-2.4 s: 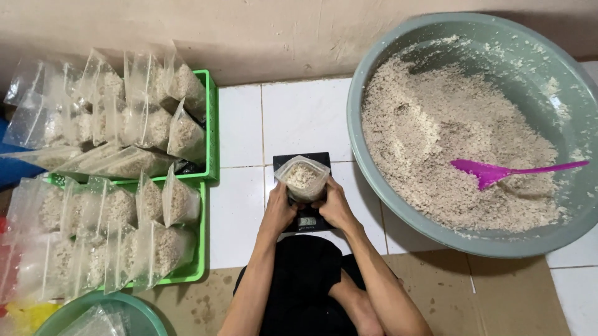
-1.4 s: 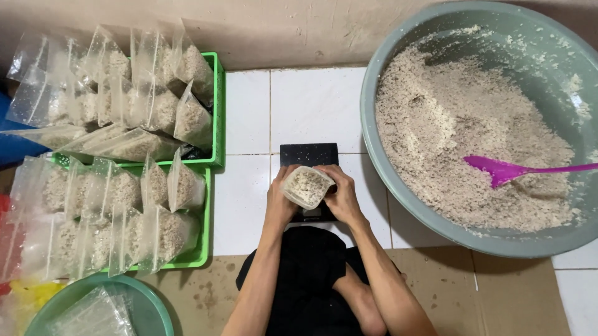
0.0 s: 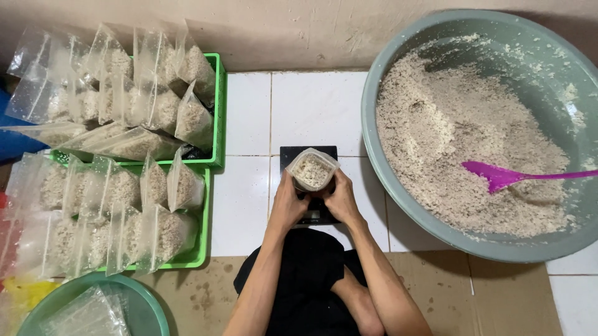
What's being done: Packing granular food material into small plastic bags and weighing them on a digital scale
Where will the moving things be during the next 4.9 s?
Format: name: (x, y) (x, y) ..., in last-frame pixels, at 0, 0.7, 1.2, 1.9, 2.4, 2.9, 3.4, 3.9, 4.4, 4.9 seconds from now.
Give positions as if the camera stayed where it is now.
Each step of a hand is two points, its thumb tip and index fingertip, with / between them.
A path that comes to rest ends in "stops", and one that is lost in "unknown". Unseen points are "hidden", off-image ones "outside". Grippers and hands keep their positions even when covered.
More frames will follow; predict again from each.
clear zip bag of grains: (312, 171) (310, 174) (310, 178) (315, 180) (314, 180) (313, 181) (318, 182) (321, 183) stops
left hand: (308, 196)/(300, 163) (311, 201)/(292, 157) (305, 185)/(297, 162) (298, 180)/(302, 175) (291, 179)/(299, 174) (284, 179)/(295, 177) (300, 175)/(306, 171) (302, 179)/(313, 168) (308, 179)/(315, 170) (308, 175)/(316, 169)
right hand: (323, 192)/(319, 170) (314, 198)/(324, 167) (322, 175)/(324, 173) (333, 168)/(334, 175) (338, 170)/(331, 178) (331, 171)/(329, 180) (326, 173)/(325, 180) (330, 172)/(329, 175) (335, 170)/(330, 179) (344, 172)/(334, 180)

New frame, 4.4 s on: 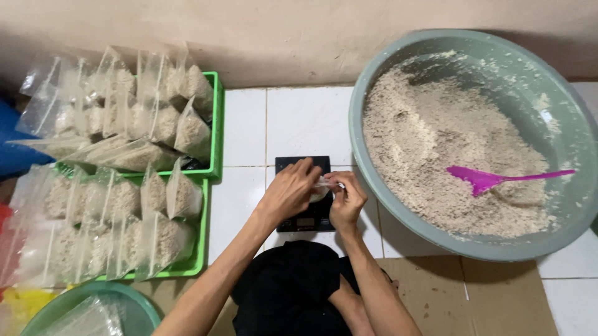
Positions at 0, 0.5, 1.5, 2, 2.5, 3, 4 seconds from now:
clear zip bag of grains: (320, 189) (321, 191) (325, 187) (312, 188) (309, 188) (307, 187) (277, 158)
left hand: (306, 186)/(313, 178) (306, 182)/(313, 177) (320, 184)/(325, 175) (296, 182)/(307, 170) (282, 181)/(294, 167) (285, 183)/(291, 169) (293, 172)/(279, 154)
right hand: (331, 177)/(326, 185) (340, 179)/(330, 186) (340, 180)/(332, 184) (337, 179)/(330, 184) (337, 177)/(331, 182) (337, 174)/(331, 180) (329, 207)/(334, 186)

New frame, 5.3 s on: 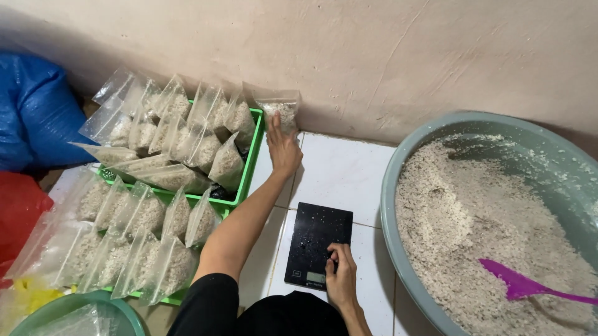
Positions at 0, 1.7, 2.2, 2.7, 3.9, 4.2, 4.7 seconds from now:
clear zip bag: hidden hidden hidden outside (168, 238) (251, 213) (400, 188)
left hand: (291, 144)/(295, 134) outside/(120, 327) (96, 328)/outside (92, 324)/(27, 332) (178, 246)/(165, 182) (249, 224)/(240, 164) (414, 215)/(397, 151)
right hand: (331, 264)/(326, 252) (309, 270)/(305, 264) unknown

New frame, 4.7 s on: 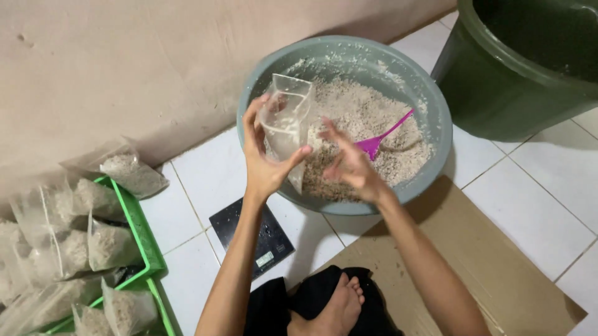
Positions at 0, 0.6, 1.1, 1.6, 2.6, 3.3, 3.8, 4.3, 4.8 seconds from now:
clear zip bag: (287, 126) (329, 98) (336, 101) (334, 104) (333, 101) (330, 104) stops
magenta plastic scoop: (370, 147) (384, 144) (408, 107) (355, 81) (380, 110) (372, 73) (357, 67) (408, 129) (388, 134)
left hand: (310, 139)/(264, 98) (343, 120)/(317, 81) (348, 123)/(323, 81) (348, 129)/(321, 82) (345, 120)/(322, 80) (345, 123)/(318, 81) (346, 122)/(319, 80) (344, 118)/(321, 80) (341, 116)/(319, 80)
right hand: (333, 164)/(336, 131) (400, 145)/(405, 151) (439, 98)/(437, 107) (380, 62)/(395, 73) (393, 112)/(396, 116) (400, 58)/(411, 68) (381, 49)/(408, 52) (430, 122)/(443, 120) (416, 130)/(412, 134)

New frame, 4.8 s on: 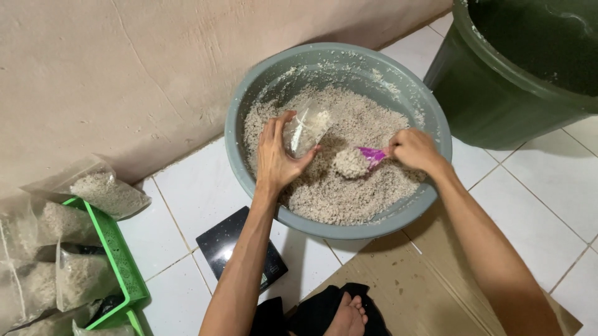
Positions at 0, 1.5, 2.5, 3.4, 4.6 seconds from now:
magenta plastic scoop: (366, 158) (372, 116) (364, 150) (313, 124) (357, 156)
right hand: (393, 153)/(389, 157) (399, 120)/(408, 122) (387, 152)/(386, 153) (334, 114)/(340, 115) (379, 145)/(382, 146)

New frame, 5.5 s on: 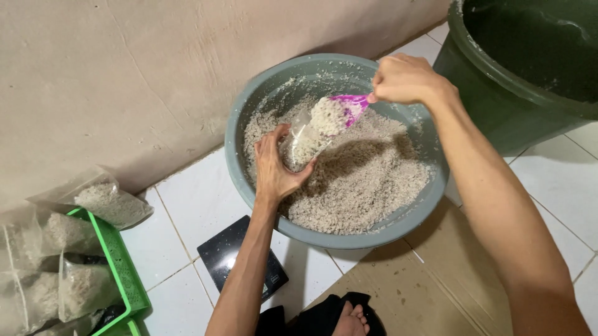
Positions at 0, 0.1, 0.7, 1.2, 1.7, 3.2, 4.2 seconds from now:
clear zip bag: (306, 144) (308, 144) (303, 142) (303, 142) (302, 142) (285, 135) (294, 117)
magenta plastic scoop: (344, 108) (339, 113) (347, 100) (353, 145) (366, 134) (348, 166) (352, 169)
left hand: (314, 162)/(285, 124) (314, 162)/(285, 123) (316, 160)/(286, 121) (313, 158)/(289, 122) (313, 159)/(289, 122) (302, 155)/(269, 121) (318, 128)/(274, 100)
right hand: (375, 134)/(384, 138) (369, 129)/(377, 133) (385, 74)/(401, 85) (376, 141)/(386, 140) (406, 134)/(397, 139) (362, 178)/(367, 177) (360, 181)/(369, 182)

